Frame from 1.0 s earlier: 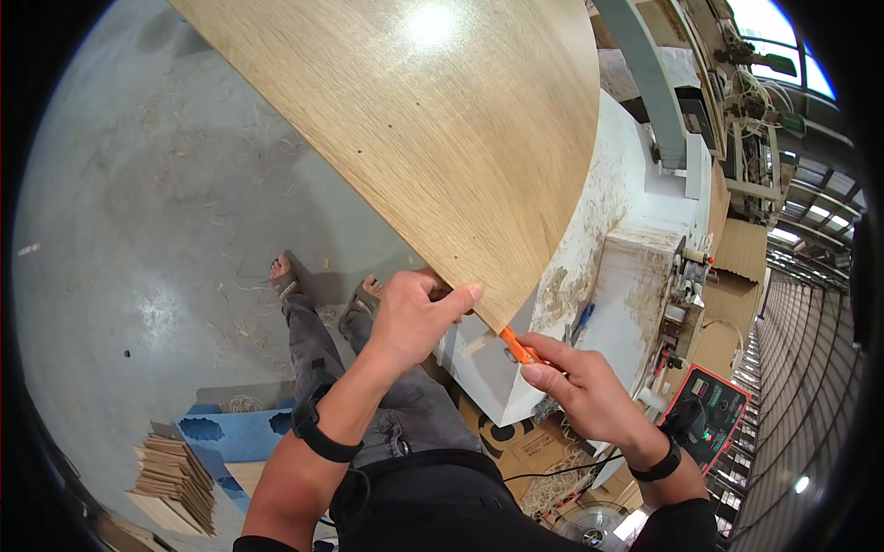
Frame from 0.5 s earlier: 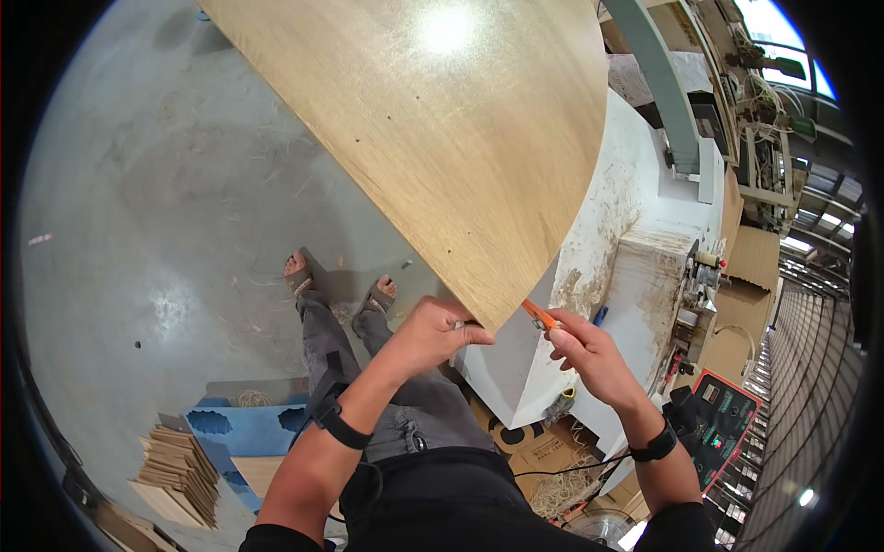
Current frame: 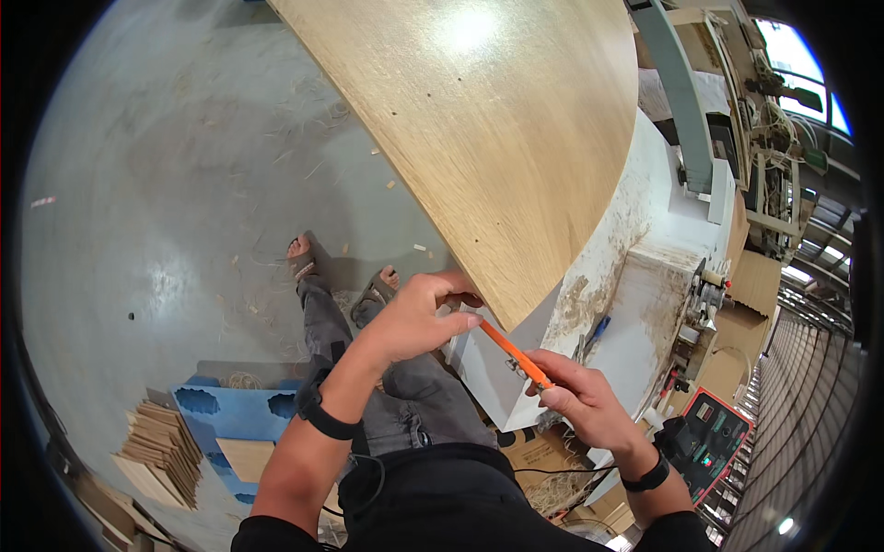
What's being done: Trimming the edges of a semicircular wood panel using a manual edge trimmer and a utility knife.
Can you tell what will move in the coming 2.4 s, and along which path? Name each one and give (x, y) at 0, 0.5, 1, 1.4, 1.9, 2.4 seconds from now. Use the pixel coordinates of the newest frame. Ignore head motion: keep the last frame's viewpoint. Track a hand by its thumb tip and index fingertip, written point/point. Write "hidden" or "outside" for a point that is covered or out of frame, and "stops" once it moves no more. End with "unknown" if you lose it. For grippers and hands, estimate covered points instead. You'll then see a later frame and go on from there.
semicircular wood panel: (483, 103) (484, 107) (480, 106) (470, 103) outside outside
orange manual edge trimmer: (517, 356) (528, 357) (554, 305) (549, 318) (574, 316) (660, 189)
left hand: (483, 316)/(494, 308) (502, 297)/(497, 292) (495, 306)/(493, 296) (477, 343)/(482, 328) (501, 318)/(489, 306) (147, 307)/(155, 314)
right hand: (542, 389)/(528, 358) (531, 383)/(531, 345) (556, 318)/(555, 303) (569, 328)/(557, 316) (592, 318)/(575, 307) (670, 224)/(649, 190)

